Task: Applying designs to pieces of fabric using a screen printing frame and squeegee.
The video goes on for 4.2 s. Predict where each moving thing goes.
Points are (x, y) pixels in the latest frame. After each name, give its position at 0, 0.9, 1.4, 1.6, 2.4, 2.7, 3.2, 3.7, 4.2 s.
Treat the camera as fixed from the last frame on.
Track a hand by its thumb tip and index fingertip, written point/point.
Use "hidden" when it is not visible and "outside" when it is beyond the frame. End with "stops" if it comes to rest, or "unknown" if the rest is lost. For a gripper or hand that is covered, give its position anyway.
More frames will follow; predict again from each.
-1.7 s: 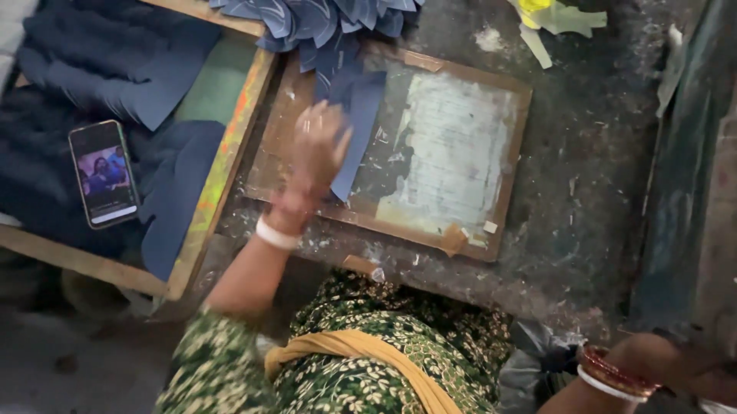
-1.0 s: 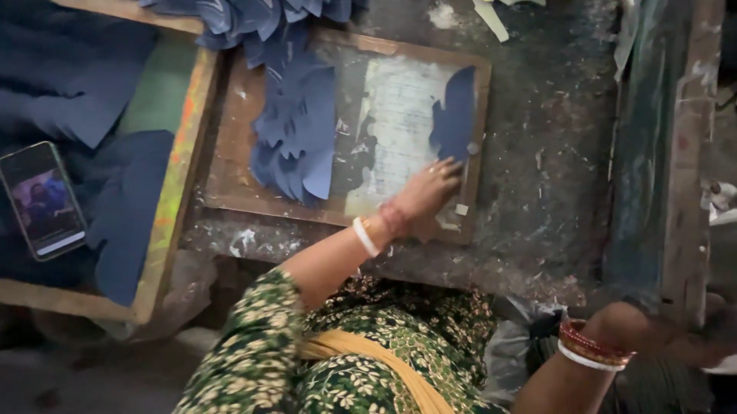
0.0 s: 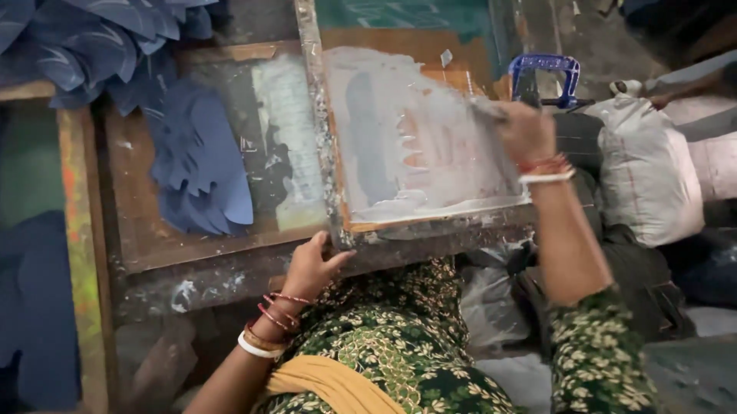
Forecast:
wooden screen printing frame: (420, 103) (417, 109) (417, 101) (417, 105) (467, 85) (496, 71) (491, 82) (501, 86) (503, 92)
flat gray squeegee: (488, 117) (406, 179) (347, 72) (354, 143) (537, 165) (577, 178) (549, 169) (577, 175) (578, 170)
navy fabric cutout: hidden hidden hidden hidden (355, 142) (378, 142) hidden hidden hidden
navy fabric cutout: hidden hidden hidden hidden hidden hidden (199, 166) (343, 79) (352, 127)
left hand: (352, 255)/(331, 250) (355, 247)/(333, 246) (358, 254)/(325, 255) (355, 256)/(324, 255) (341, 170)/(338, 165) (353, 127)/(349, 117) (245, 217)/(239, 204) (372, 151)/(372, 137) (366, 218)/(379, 188)
right hand: (494, 120)/(482, 113) (396, 192)/(404, 190) (363, 84)/(351, 73) (371, 156)/(357, 143) (536, 193)/(549, 189) (573, 206)/(589, 193) (569, 219)/(569, 201) (582, 202)/(596, 187) (576, 197)/(589, 184)

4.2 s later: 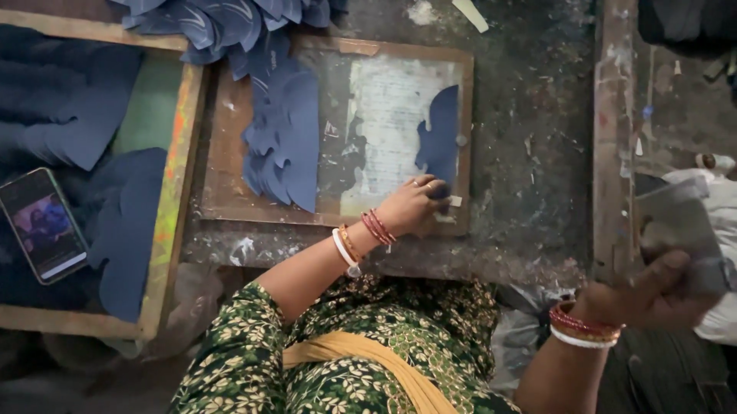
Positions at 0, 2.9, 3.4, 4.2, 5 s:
wooden screen printing frame: (616, 138) (660, 124) (668, 142) (507, 129) (574, 121)
flat gray squeegee: (682, 232) hidden hidden (436, 110) (605, 224)
navy fabric cutout: hidden (426, 91) (442, 143) hidden (441, 156)
left hand: (428, 228)/(449, 202) (439, 163)/(443, 143) (434, 217)/(452, 201) (401, 262)/(375, 253) (421, 208)/(431, 195)
right hand: (675, 258)/(688, 250) (683, 303)/(728, 287) (709, 292)/(733, 287) (450, 123)/(433, 108) (557, 248)/(572, 239)

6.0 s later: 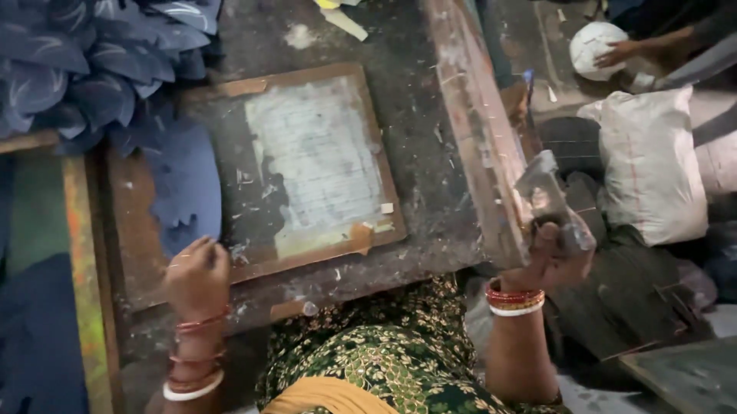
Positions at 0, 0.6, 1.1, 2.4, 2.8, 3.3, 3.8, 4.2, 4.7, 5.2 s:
wooden screen printing frame: (484, 127) (498, 120) (504, 112) (397, 117) (399, 110) (397, 116) (474, 96) (492, 93) (515, 92) (515, 97)
flat gray squeegee: (550, 201) (571, 193) (569, 181) (393, 212) (331, 91) (379, 225) (547, 173) (573, 179) (584, 175) (594, 172)
navy fabric cutout: (193, 184) (346, 118) (352, 147) hidden hidden hidden (353, 159) (159, 77) hidden hidden
navy fabric cutout: hidden hidden hidden hidden hidden hidden hidden hidden (249, 196) (340, 120)
left hand: (225, 245)/(221, 246) (370, 186)/(373, 172) (370, 222)/(381, 206) (350, 264)/(329, 269) (351, 266)/(323, 269) (347, 265)/(322, 262) (324, 164)/(316, 159) (198, 110)/(192, 109) (289, 250)/(276, 241) (368, 194)/(369, 177)
right hand: (554, 225)/(561, 214) (573, 218)/(576, 213) (572, 208)/(575, 202) (392, 215)/(395, 210) (352, 101)/(339, 91) (402, 227)/(387, 216) (544, 203)/(557, 193) (578, 207)/(572, 209) (589, 226)/(599, 212) (597, 204)/(607, 198)

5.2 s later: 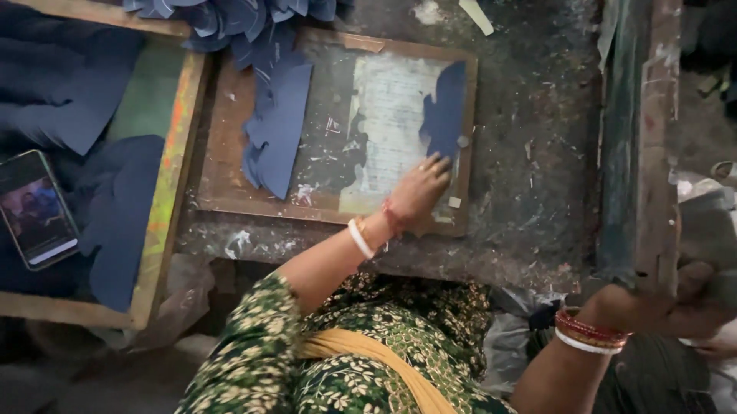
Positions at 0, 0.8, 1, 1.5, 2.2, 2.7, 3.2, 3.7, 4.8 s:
wooden screen printing frame: (645, 144) (515, 129) (512, 132) (508, 129) (632, 128) (636, 133) (640, 138) (653, 140) (513, 126)
flat gray squeegee: (705, 241) (457, 211) (455, 113) (433, 218) (687, 241) hidden hidden hidden (439, 98)
navy fabric cutout: (443, 113) hidden hidden hidden (444, 151) hidden hidden hidden hidden
navy fabric cutout: hidden hidden hidden hidden hidden (281, 118) (397, 138) (440, 137) hidden
left hand: (442, 190)/(449, 175) (415, 249)/(411, 245) (404, 255)/(376, 246) (401, 255)/(373, 246) (430, 137)/(419, 130) (299, 167)/(280, 156) (414, 211)/(413, 197) (431, 215)/(446, 201) (401, 253)/(376, 243)
right hand: (697, 273)/(708, 272) (473, 220)/(472, 207) (454, 122)/(461, 120) (446, 228)/(431, 219) (679, 270)/(676, 258) unknown

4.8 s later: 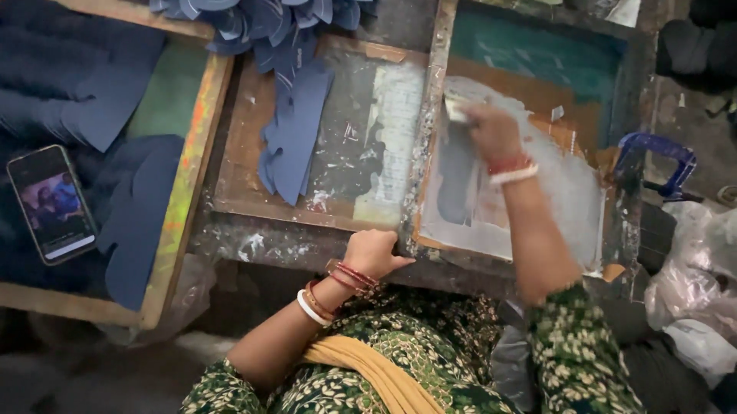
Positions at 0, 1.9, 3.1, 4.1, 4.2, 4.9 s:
wooden screen printing frame: (532, 140) hidden (607, 161) (518, 145) (521, 142) (513, 135)
flat gray squeegee: (458, 109) hidden (642, 256) (460, 141) (460, 107) (465, 223)
navy fabric cutout: hidden (300, 129) (458, 157) hidden hidden hidden
left hand: (412, 262)/(387, 250) (310, 197)/(307, 198) (439, 234)/(457, 229) (407, 263)/(381, 251) (407, 264)/(381, 252) (406, 256)/(385, 244)

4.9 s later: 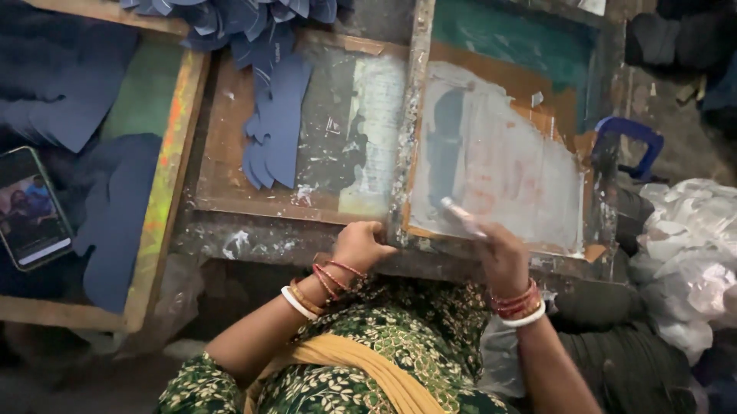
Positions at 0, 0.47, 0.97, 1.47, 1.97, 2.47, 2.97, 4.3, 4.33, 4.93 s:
wooden screen printing frame: (509, 129) (631, 129) (653, 133) (652, 142) (651, 155) (588, 145) (518, 138) (673, 125) (670, 123) hidden
flat gray squeegee: (463, 219) (677, 250) (689, 253) (703, 257) (718, 261) (635, 238) (455, 137) hidden hidden hidden
navy fabric cutout: hidden hidden hidden (370, 149) (441, 129) (438, 145) hidden (459, 151) (462, 152) hidden
left hand: (405, 253)/(383, 242) (417, 151)/(411, 138) (304, 95)/(291, 91) (383, 216)/(382, 208) (438, 200)/(447, 192) (431, 238)/(443, 230) (401, 250)/(374, 236) (450, 146)/(443, 125) (458, 146)/(451, 125) (281, 178)/(267, 164)
right hand: (475, 242)/(469, 226) (662, 264)/(666, 265) (704, 279)/(697, 268) unknown

